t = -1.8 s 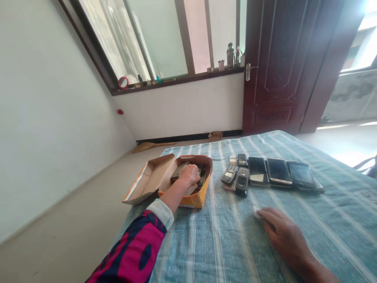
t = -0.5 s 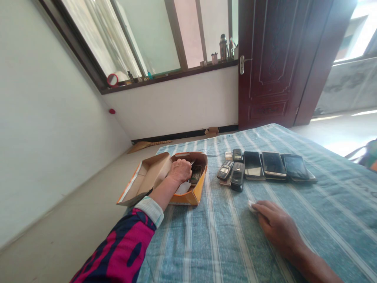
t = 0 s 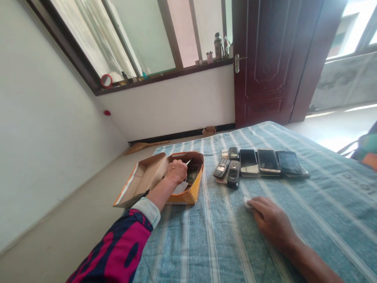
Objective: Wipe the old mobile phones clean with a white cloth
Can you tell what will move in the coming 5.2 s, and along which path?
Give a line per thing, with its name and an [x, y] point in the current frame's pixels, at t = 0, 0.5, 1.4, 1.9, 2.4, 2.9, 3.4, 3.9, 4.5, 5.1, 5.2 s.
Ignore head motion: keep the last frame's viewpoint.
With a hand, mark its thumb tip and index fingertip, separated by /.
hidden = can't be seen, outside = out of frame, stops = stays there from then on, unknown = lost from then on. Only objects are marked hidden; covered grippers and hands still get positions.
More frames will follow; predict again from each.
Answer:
black touchscreen phone: hidden [184, 164] [200, 163] [249, 194] [249, 195] [247, 191] [249, 199] [256, 212] [249, 210] [254, 210] [254, 210]
small white cloth: [247, 203] [248, 203] [251, 201] [268, 207] [274, 206] [266, 206] [269, 211] [271, 192] [255, 203] [243, 201] [243, 201]
left hand: [185, 170]/[184, 169] [180, 163]/[177, 168] [193, 165]/[192, 170] [237, 200]/[237, 199] [233, 194]/[230, 179] [229, 179]/[240, 182] [233, 193]/[237, 187] [233, 209]/[240, 207] [240, 221]/[245, 195] [240, 217]/[244, 195] [240, 217]/[244, 195]
right hand: [256, 208]/[245, 205] [256, 209]/[245, 205] [256, 203]/[249, 199] [266, 183]/[258, 189] [264, 197]/[258, 186] [259, 194]/[256, 185] [255, 204]/[252, 194] [267, 194]/[264, 190] [263, 209]/[257, 211] [243, 220]/[233, 212] [245, 220]/[233, 211]

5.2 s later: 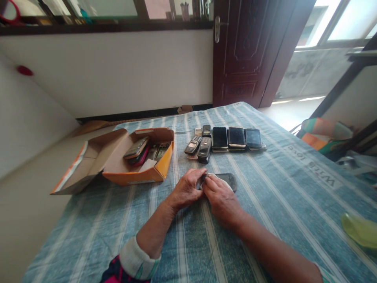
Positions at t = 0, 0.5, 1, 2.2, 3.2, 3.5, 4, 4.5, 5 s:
small white cloth: [209, 176] [225, 181] [214, 185] [222, 175] [219, 184] [230, 182] [218, 180] [219, 181] [221, 177]
left hand: [205, 190]/[210, 171] [208, 194]/[211, 172] [206, 191]/[210, 172] [207, 192]/[209, 169] [208, 192]/[211, 172] [209, 193]/[211, 172] [206, 194]/[211, 173] [202, 193]/[213, 178] [212, 189]/[213, 176]
right hand: [209, 192]/[199, 186] [230, 190]/[222, 181] [216, 196]/[209, 187] [227, 180]/[221, 178] [221, 194]/[215, 186] [234, 190]/[227, 182] [215, 192]/[209, 188] [207, 195]/[203, 188] [211, 188]/[206, 186]

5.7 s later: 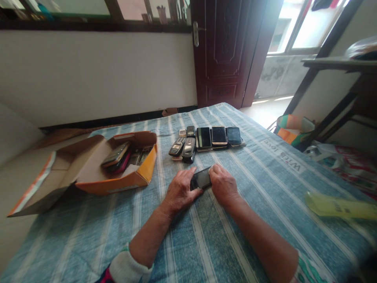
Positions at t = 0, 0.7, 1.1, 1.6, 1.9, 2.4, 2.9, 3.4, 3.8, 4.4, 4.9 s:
black touchscreen phone: [205, 178] [205, 178] [206, 176] [206, 178] [208, 181] [220, 191] [222, 191] [209, 183] stops
small white cloth: [211, 171] [213, 174] [203, 169] [217, 169] [218, 165] [226, 165] [228, 165] [213, 166] [203, 176] [202, 180] [207, 180]
left hand: [200, 189]/[198, 168] [200, 189]/[199, 170] [197, 187]/[198, 168] [200, 189]/[198, 169] [208, 199]/[204, 173] [208, 196]/[215, 178] [212, 195]/[224, 178] [205, 194]/[200, 169] [202, 191]/[197, 167] [196, 187]/[197, 168] [202, 188]/[198, 168]
right hand: [214, 174]/[210, 174] [214, 182]/[210, 178] [195, 181]/[191, 176] [222, 173]/[213, 172] [219, 166]/[214, 165] [226, 160]/[224, 156] [228, 160]/[225, 155] [219, 168]/[209, 167] [204, 183]/[201, 185] [200, 188]/[198, 190] [207, 186]/[204, 186]

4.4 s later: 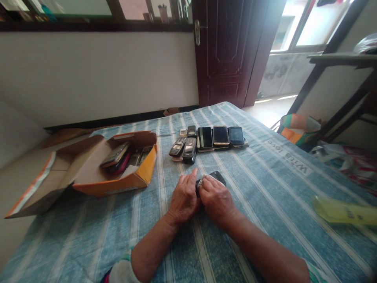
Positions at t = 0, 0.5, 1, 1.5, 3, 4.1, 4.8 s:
black touchscreen phone: [210, 183] [209, 184] [208, 181] [208, 181] [204, 181] [202, 182] [202, 184]
small white cloth: [203, 182] [208, 181] [214, 176] [207, 183] [208, 178] [205, 183] [214, 179]
left hand: [197, 189]/[198, 169] [203, 190]/[198, 170] [205, 190]/[196, 170] [201, 187]/[196, 170] [199, 188]/[195, 170] [192, 194]/[191, 174] [195, 199]/[193, 175]
right hand: [201, 190]/[199, 192] [208, 188]/[205, 188] [216, 183]/[212, 181] [207, 190]/[205, 189] [206, 186]/[203, 182] [199, 193]/[197, 186] [217, 185]/[212, 186]

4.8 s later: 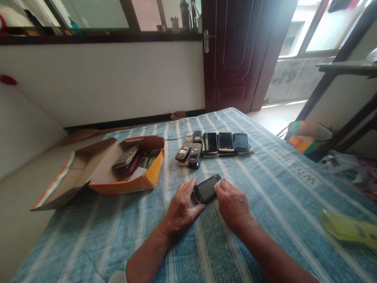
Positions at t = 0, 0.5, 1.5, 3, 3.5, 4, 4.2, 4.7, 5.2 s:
small white cloth: [219, 185] [214, 185] [208, 187] [208, 191] [210, 185] [206, 179] [209, 183] [210, 175] [209, 182]
right hand: [222, 191]/[216, 191] [214, 192]/[210, 187] [205, 197]/[204, 192] [204, 202]/[203, 198] [208, 194]/[206, 193] [202, 190]/[200, 189] [195, 194]/[193, 190] [208, 182]/[206, 180] [196, 194]/[193, 188]

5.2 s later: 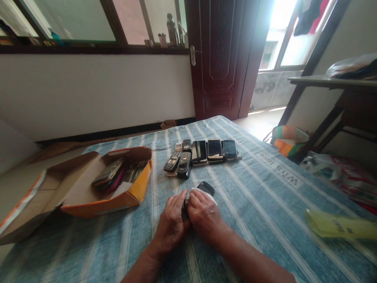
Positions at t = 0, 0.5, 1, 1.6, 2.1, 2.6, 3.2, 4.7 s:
small white cloth: [200, 193] [204, 191] [199, 202] [209, 196] [204, 201] [201, 199] [196, 190] [189, 202]
right hand: [187, 207]/[184, 201] [205, 200]/[201, 200] [197, 215]/[195, 209] [213, 202]/[208, 206] [204, 211]/[199, 209] [200, 212]/[197, 208] [191, 205]/[190, 204] [188, 215]/[190, 221]

